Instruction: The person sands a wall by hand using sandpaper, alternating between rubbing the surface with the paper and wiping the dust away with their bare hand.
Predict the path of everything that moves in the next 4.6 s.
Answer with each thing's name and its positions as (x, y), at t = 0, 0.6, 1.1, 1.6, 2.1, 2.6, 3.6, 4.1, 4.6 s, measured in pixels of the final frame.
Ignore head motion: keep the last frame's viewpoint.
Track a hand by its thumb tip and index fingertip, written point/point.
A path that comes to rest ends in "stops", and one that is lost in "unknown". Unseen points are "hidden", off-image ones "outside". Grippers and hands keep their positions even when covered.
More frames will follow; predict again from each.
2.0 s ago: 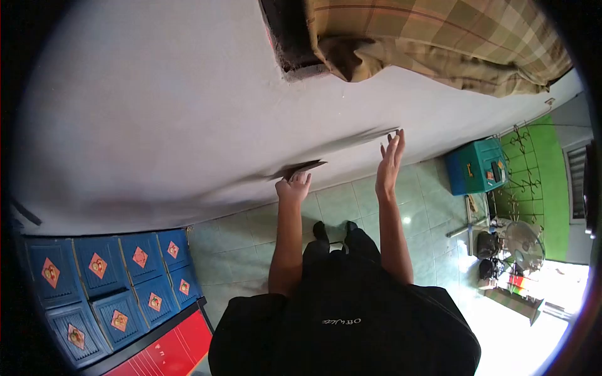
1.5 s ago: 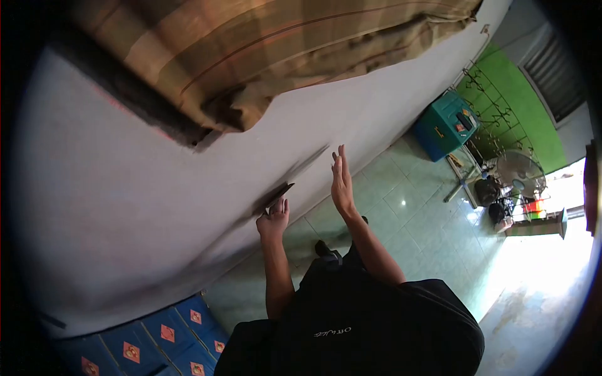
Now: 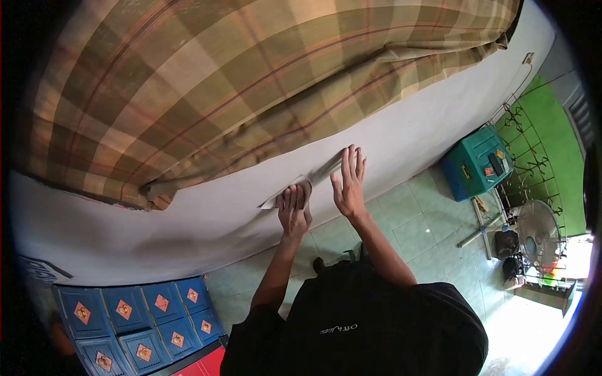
folded sandpaper sheet: (289, 193) (277, 181) (271, 180) (273, 184) (267, 189) (269, 177) (287, 160) (293, 157) (316, 157)
left hand: (306, 198)/(300, 184) (304, 178)/(290, 162) (299, 170)/(277, 159) (295, 180)/(283, 171) (289, 185)/(274, 173) (294, 175)/(278, 161) (313, 160)/(300, 142) (322, 159)/(307, 142) (339, 164)/(328, 145)
right hand: (334, 171)/(348, 146) (371, 159)/(380, 137) (380, 136)/(381, 118) (385, 112)/(390, 90) stops

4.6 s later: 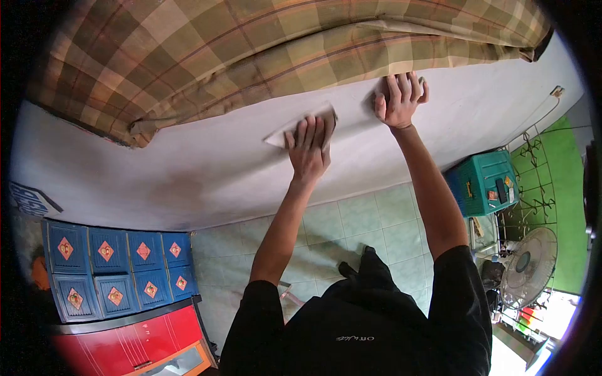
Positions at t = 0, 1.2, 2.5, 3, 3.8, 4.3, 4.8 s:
folded sandpaper sheet: (304, 127) (347, 107) (348, 102) (397, 91) (404, 131) (411, 132) (389, 138)
left hand: (326, 138)/(318, 117) (372, 114)/(361, 94) (380, 101)/(363, 83) (421, 100)/(411, 80) (415, 138)/(417, 121) (421, 142)/(422, 124) (406, 142)/(401, 128)
right hand: (380, 93)/(389, 71) (444, 105)/(479, 104) unknown

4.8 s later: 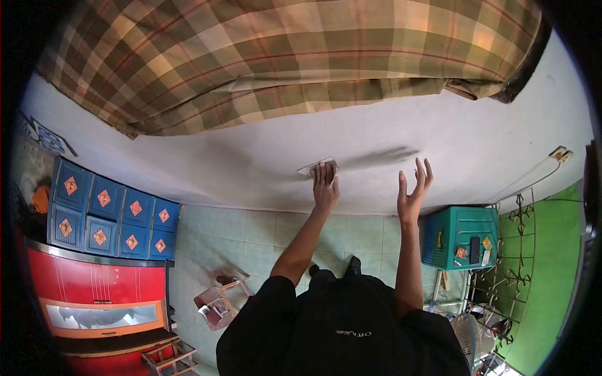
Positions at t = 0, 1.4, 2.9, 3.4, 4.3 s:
folded sandpaper sheet: (318, 168) (290, 140) (318, 155) (370, 134) (391, 115)
left hand: (336, 175)/(333, 161) (295, 152)/(304, 133) (329, 167)/(335, 151) (382, 147)/(390, 127) (410, 132)/(418, 107)
right hand: (403, 172)/(418, 157) (336, 170)/(351, 153) (393, 181)/(399, 165) unknown

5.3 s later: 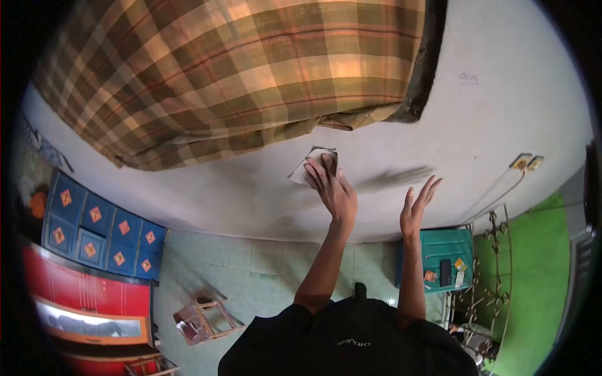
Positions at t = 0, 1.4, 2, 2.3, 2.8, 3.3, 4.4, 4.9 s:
folded sandpaper sheet: (315, 165) (316, 167) (314, 165) (315, 163) (315, 155) (338, 175) (312, 154) (315, 181)
left hand: (338, 167)/(326, 153) (335, 163)/(318, 150) (337, 163)/(322, 150) (340, 163)/(324, 150) (340, 156)/(325, 142) (360, 174)/(345, 159) (342, 154)/(325, 140) (335, 180)/(323, 167)
right hand: (410, 188)/(433, 175) (392, 180)/(425, 169) (378, 178)/(425, 169) (377, 181)/(425, 171) unknown

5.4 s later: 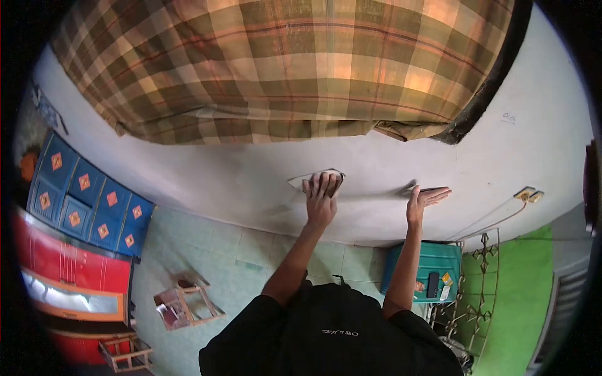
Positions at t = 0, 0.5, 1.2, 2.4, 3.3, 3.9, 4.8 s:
folded sandpaper sheet: (317, 181) (295, 177) (318, 166) (301, 170) (388, 216) (401, 168) (402, 166)
left hand: (334, 190)/(330, 173) (314, 186)/(312, 170) (327, 180)/(341, 165) (308, 186)/(316, 171) (275, 188)/(276, 181) (257, 174)/(256, 170) (259, 172)/(257, 168)
right hand: (419, 184)/(447, 187) (379, 196)/(408, 193) (353, 198)/(373, 189) (351, 199)/(373, 190) (376, 221)/(381, 214) (384, 170)/(398, 153) (386, 171)/(398, 153)

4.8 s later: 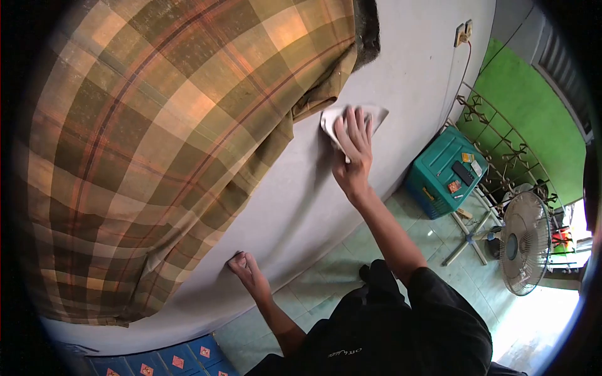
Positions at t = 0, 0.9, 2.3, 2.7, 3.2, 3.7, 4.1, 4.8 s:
folded sandpaper sheet: (352, 124) (346, 135) (332, 142) (321, 167) (319, 153) (327, 162) (343, 152) (396, 64)
left hand: (247, 254)/(242, 251) (244, 255)/(243, 254) (240, 256)/(242, 255) (241, 254)/(244, 256) (241, 255)/(245, 256) (251, 253)/(255, 244) (299, 230)/(299, 224) (302, 188)/(294, 182)
right hand: (343, 143)/(336, 117) (342, 155)/(331, 126) (326, 163)/(315, 142) (319, 183)/(301, 163) (319, 173)/(303, 150) (321, 180)/(308, 162) (336, 166)/(338, 137) (380, 82)/(382, 53)

